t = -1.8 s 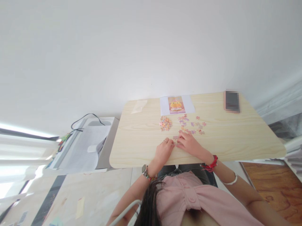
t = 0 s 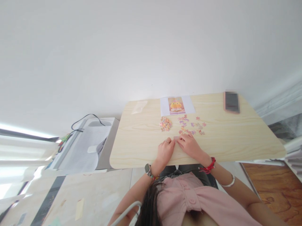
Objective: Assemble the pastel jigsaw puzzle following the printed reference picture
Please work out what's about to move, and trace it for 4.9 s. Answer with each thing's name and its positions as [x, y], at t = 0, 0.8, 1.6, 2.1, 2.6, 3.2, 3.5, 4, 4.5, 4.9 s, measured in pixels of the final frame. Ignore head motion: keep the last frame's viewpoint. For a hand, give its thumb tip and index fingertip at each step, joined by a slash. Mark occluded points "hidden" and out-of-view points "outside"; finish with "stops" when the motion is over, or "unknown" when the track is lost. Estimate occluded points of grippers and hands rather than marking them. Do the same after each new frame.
small pastel puzzle piece: hidden [200, 131] [200, 128] [182, 140] [176, 149] [179, 148] [178, 148] [176, 143] [176, 142] hidden
left hand: [173, 144]/[174, 144] [171, 138]/[171, 136] [168, 138]/[169, 137] [168, 144]/[170, 141] [174, 152]/[173, 152] [176, 152]/[176, 150] [176, 151]/[176, 150] [174, 146]/[174, 144] [173, 147]/[174, 147] [174, 146]/[175, 143]
right hand: [178, 142]/[176, 142] [203, 134]/[202, 132] [202, 127]/[201, 128] [184, 141]/[184, 141] [178, 149]/[179, 149] [181, 149]/[181, 150] [180, 149]/[181, 151] [178, 144]/[178, 146] [178, 146]/[176, 145] [193, 140]/[189, 136]

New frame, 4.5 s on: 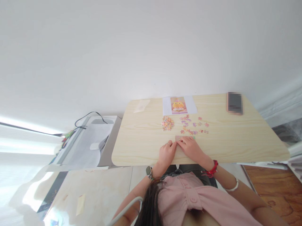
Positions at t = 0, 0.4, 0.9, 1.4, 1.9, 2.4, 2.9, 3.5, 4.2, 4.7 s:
partly assembled puzzle border: [185, 137] [185, 137] [185, 137] [185, 137] [185, 137] [185, 137] [186, 136] [186, 136] [186, 132] [186, 129]
left hand: [175, 147]/[176, 146] [175, 145]/[176, 142] [176, 144]/[176, 141] [176, 144]/[176, 142] [174, 144]/[175, 138] [173, 145]/[174, 140] [176, 144]/[176, 140] [175, 144]/[177, 137] [176, 140]/[178, 133] [176, 136]/[177, 130]
right hand: [179, 145]/[177, 144] [195, 140]/[190, 136] [210, 136]/[207, 131] [209, 132]/[208, 133] [210, 134]/[209, 133] [209, 138]/[209, 138] [197, 143]/[195, 139] [196, 142]/[194, 140] [197, 138]/[195, 136] [196, 134]/[193, 133]

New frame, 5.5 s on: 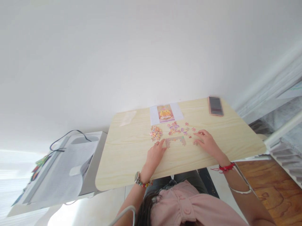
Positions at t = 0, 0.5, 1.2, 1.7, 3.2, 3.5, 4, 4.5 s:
small pastel puzzle piece: [195, 143] [195, 143] [188, 147] [188, 149] [185, 146] stops
left hand: [164, 148]/[164, 140] [164, 151]/[164, 144] [175, 158]/[177, 152] [177, 157]/[178, 152] [182, 155]/[184, 147] [182, 155]/[184, 147] [182, 155]/[183, 147] [181, 152]/[183, 147]
right hand: [196, 139]/[193, 135] [197, 145]/[198, 146] [190, 147]/[190, 147] [190, 149]/[191, 149] [187, 147]/[187, 146] [187, 147]/[186, 146] [187, 146]/[187, 147] [191, 139]/[189, 139]

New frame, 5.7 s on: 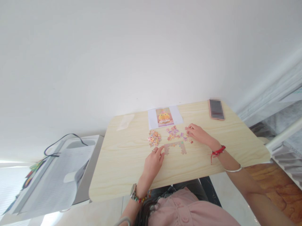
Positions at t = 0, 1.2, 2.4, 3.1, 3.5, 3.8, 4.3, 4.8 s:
small pastel puzzle piece: [186, 129] [172, 163] [172, 159] [168, 153] [168, 154] stops
left hand: [162, 154]/[164, 147] [170, 166]/[171, 166] [169, 163]/[169, 162] [166, 157]/[166, 156] [166, 158]/[166, 158] [166, 160]/[167, 159] [165, 156]/[167, 153] [164, 147]/[165, 143]
right hand: [189, 134]/[187, 134] [174, 160]/[177, 161] [174, 158]/[175, 160] [170, 153]/[171, 155] [170, 154]/[171, 155] [170, 156]/[170, 157] [183, 147]/[178, 147] [181, 132]/[178, 132]

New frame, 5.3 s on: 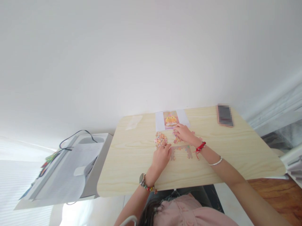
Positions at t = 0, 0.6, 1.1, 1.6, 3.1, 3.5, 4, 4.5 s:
small pink puzzle piece: hidden [196, 138] [198, 145] [189, 140] [197, 157] [195, 158] [187, 162] [172, 163]
left hand: [170, 149]/[171, 147] [172, 148]/[172, 146] [173, 149]/[174, 147] [171, 150]/[172, 147] [176, 160]/[177, 157] [178, 161]/[179, 158] [172, 164]/[174, 159] [169, 166]/[171, 161]
right hand: [174, 133]/[173, 133] [197, 140]/[195, 141] [198, 146]/[197, 146] [190, 141]/[188, 141] [199, 160]/[201, 157] [197, 159]/[198, 159] [189, 164]/[189, 162] [175, 164]/[176, 162]

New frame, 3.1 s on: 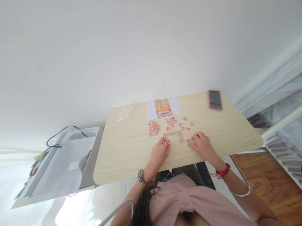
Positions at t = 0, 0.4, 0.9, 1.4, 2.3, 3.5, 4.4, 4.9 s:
small pink puzzle piece: [188, 141] [186, 142] [178, 147] [165, 148] [165, 147] hidden [166, 147] [166, 147]
left hand: [169, 145]/[170, 143] [170, 147]/[171, 144] [165, 149]/[167, 145] [162, 151]/[164, 147] [164, 153]/[166, 148] [165, 147]/[165, 143] [162, 144]/[158, 134] [161, 144]/[157, 134]
right hand: [190, 143]/[192, 141] [188, 143]/[189, 143] [180, 147]/[181, 146] [168, 149]/[169, 147] [167, 147]/[169, 148] [182, 141]/[179, 137] [191, 124]/[188, 123] [186, 120]/[186, 121]

